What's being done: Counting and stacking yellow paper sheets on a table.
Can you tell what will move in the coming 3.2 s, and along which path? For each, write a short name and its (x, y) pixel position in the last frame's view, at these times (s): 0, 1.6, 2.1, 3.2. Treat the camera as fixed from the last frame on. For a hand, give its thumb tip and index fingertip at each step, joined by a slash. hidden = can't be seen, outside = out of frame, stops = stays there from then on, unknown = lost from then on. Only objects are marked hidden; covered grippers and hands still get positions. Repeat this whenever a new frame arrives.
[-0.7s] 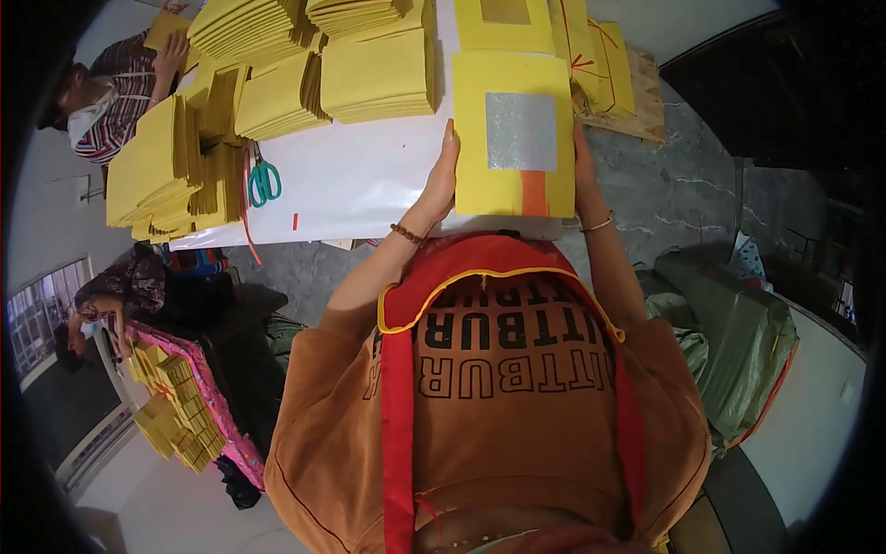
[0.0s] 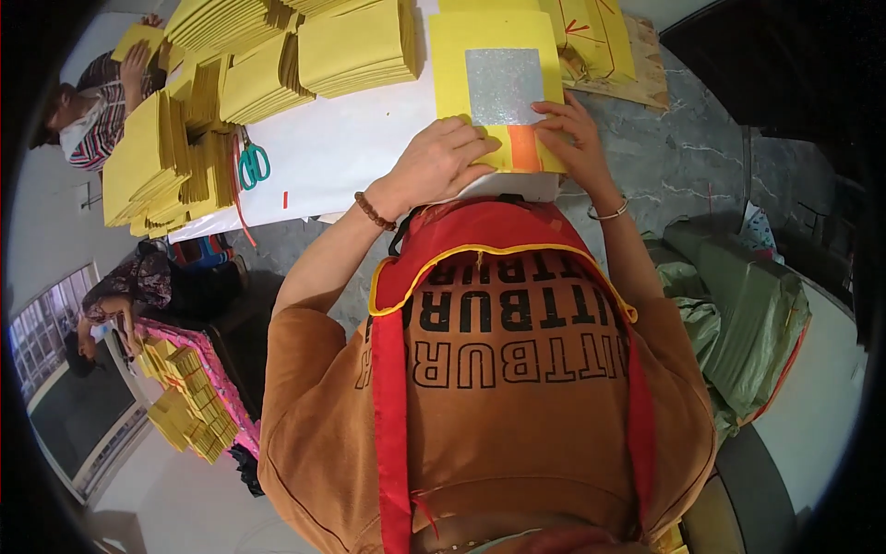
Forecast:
yellow paper sheet with silver foil and orange stripe: (498, 94) (506, 121) (501, 112) (498, 119)
left hand: (490, 169)/(494, 145) (449, 151)/(478, 134) (451, 97)/(447, 106) (519, 124)/(515, 78)
right hand: (541, 133)/(535, 127) (549, 148)/(545, 126) (548, 112)/(553, 84) (539, 108)/(545, 84)

